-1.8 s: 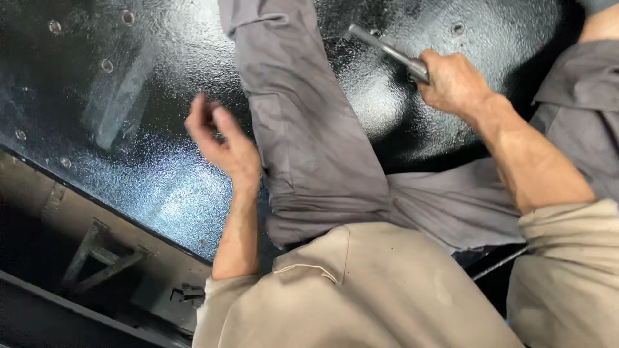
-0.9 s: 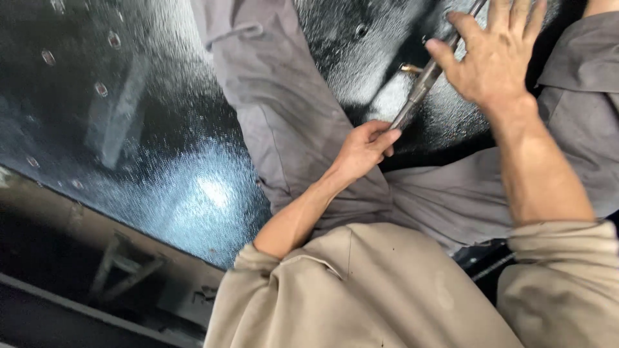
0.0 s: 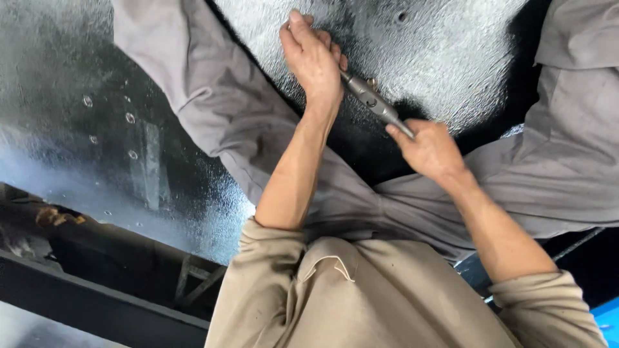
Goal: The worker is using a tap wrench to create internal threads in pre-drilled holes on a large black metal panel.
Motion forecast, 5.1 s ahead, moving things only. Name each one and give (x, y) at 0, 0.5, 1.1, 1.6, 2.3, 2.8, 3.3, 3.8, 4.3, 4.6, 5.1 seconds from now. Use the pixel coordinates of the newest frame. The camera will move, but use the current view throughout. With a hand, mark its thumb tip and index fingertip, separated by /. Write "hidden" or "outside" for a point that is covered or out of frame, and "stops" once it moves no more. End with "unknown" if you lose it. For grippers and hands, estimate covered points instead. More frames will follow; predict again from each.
steel tap wrench: (371, 102) (351, 130) (360, 104) (353, 105) (361, 76) (355, 84) (355, 92) (354, 88) (364, 86) (343, 86) (387, 90)
left hand: (293, 16)/(312, 21) (371, 13)/(370, 44) (383, 97)/(366, 61) (357, 113)/(371, 52) (372, 63)/(342, 57) (365, 86)/(350, 58) (366, 98)/(386, 93) (421, 0)/(409, 0) (298, 142)/(290, 119) outside (302, 130)/(298, 106)
right hand: (389, 128)/(403, 139) (327, 160)/(326, 180) (332, 153)/(332, 142) (403, 120)/(404, 103) (382, 142)/(391, 124) (368, 169)/(369, 146) (413, 158)/(403, 141) (329, 180)/(333, 165) (410, 61)/(410, 20) (342, 175)/(361, 134) (499, 38)/(518, 8)

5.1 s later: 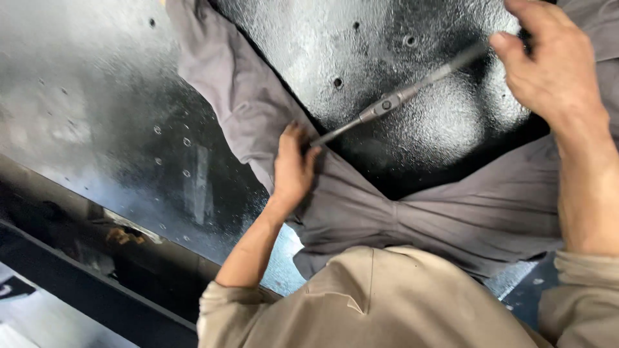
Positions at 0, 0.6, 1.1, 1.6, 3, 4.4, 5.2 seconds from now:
steel tap wrench: (387, 104) (380, 113) (387, 117) (390, 111) (364, 127) (355, 106) (347, 136)
left hand: (316, 149)/(311, 127) (446, 186)/(461, 172) (354, 59)/(358, 57) (365, 186)/(376, 170) (331, 56)/(308, 36) (409, 156)/(408, 148) (366, 92)/(351, 89)
right hand: (488, 42)/(504, 11) (389, 189)/(383, 179) (391, 168)/(416, 158) (393, 93)/(388, 68) (371, 189)/(396, 184) (434, 180)/(433, 168) (504, 198)/(461, 183)

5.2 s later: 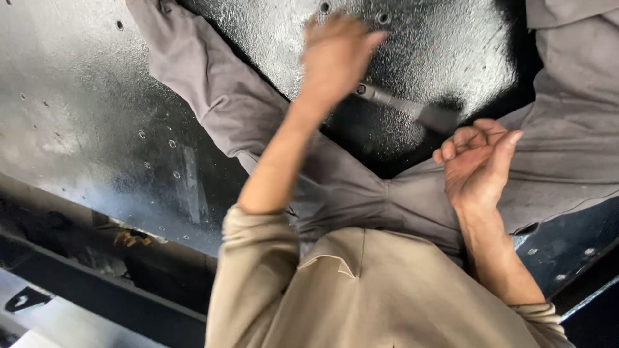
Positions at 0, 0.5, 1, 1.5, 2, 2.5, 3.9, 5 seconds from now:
steel tap wrench: (361, 90) (370, 82) (368, 95) (365, 94) (374, 92) (373, 94) (358, 90) (343, 90)
left hand: (382, 37)/(365, 41) (418, 72)/(417, 47) (426, 110)/(419, 66) (409, 149)/(361, 106) (383, 126)/(342, 82) (399, 95)/(387, 83) (365, 65)/(373, 76) (351, 91)/(345, 79)
right hand: (524, 136)/(479, 129) (558, 145)/(517, 113) (556, 158)/(524, 109) (543, 160)/(509, 119) (545, 151)/(511, 113) (523, 150)/(490, 122) (537, 148)/(509, 120) (487, 152)/(488, 128)

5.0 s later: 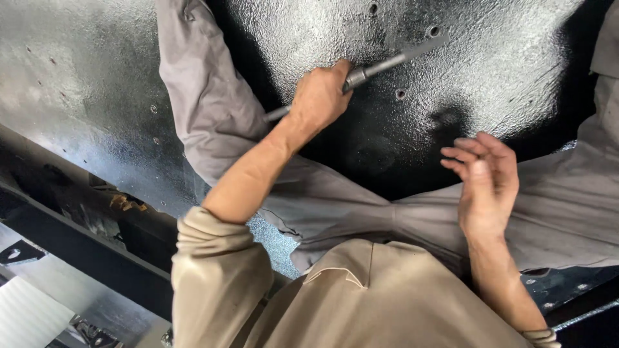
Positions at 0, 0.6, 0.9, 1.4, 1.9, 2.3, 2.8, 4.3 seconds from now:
steel tap wrench: (340, 85) (331, 90) (329, 89) (323, 98) (328, 91) (310, 96) (334, 71) (338, 70)
left hand: (348, 86)/(343, 74) (328, 104)/(339, 61) (322, 60)/(296, 61) (326, 78)/(317, 62) (337, 90)/(333, 62) (336, 104)/(349, 89) (355, 47)/(307, 24) (275, 75)/(264, 68)
right hand: (480, 162)/(484, 136) (358, 107)/(359, 99) (349, 112)/(350, 102) (347, 145)/(356, 116) (358, 76)/(353, 50) (363, 104)/(385, 103) (343, 141)/(357, 135) (389, 96)/(406, 58)

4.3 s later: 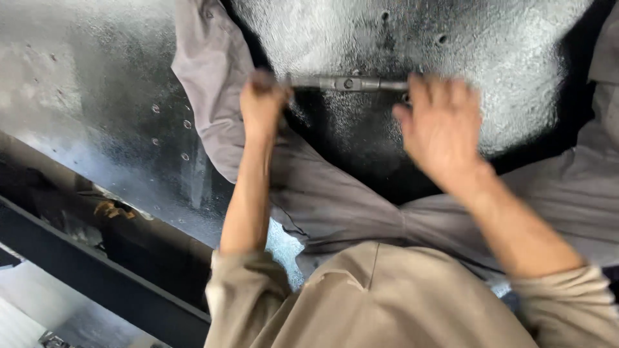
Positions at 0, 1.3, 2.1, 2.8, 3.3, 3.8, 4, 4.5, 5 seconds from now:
steel tap wrench: (348, 84) (363, 100) (377, 119) (364, 127) (375, 131) (377, 117) (390, 133) (357, 153) (382, 124)
left hand: (285, 85)/(274, 77) (409, 187)/(416, 177) (429, 204)/(422, 203) (455, 113)/(440, 115) (346, 181)/(348, 165) (406, 102)/(389, 93) (435, 92)/(406, 78) (468, 197)/(449, 171) (325, 179)/(315, 160)
right hand: (397, 110)/(416, 77) (351, 106)/(351, 91) (366, 161)/(361, 147) (388, 264)/(389, 254) (409, 103)/(436, 89) (354, 197)/(356, 201) (275, 185)/(269, 168) (298, 154)/(293, 141) (446, 58)/(478, 67)

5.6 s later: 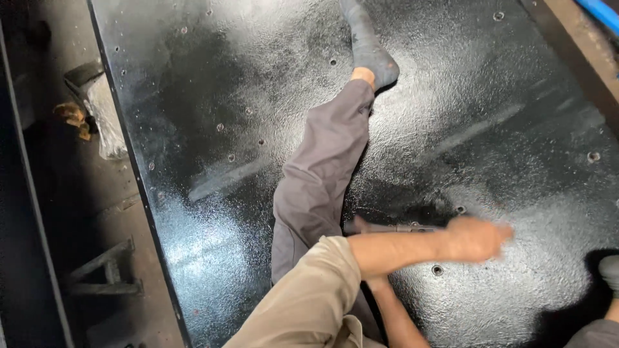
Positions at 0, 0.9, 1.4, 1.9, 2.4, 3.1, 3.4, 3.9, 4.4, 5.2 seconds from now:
steel tap wrench: (418, 229) (440, 217) (446, 229) (423, 229) (419, 244) (412, 257) (418, 266) (422, 256) (422, 258) (423, 238)
left hand: (500, 257)/(499, 243) (396, 179)/(390, 177) (405, 334)/(417, 323) (342, 164)/(310, 137) (345, 174)/(311, 144) (350, 179)/(317, 147) (351, 184)/(320, 151) (353, 177)/(323, 142) (345, 182)/(312, 147) (351, 182)/(316, 147)
right hand: (352, 246)/(353, 228) (496, 249)/(493, 251) (374, 254)/(379, 251) (450, 183)/(464, 164) (440, 233)/(453, 230) (393, 238)/(413, 216) (393, 295)/(409, 280) (400, 290)/(417, 286) (424, 331)/(418, 314) (434, 250)/(465, 254)

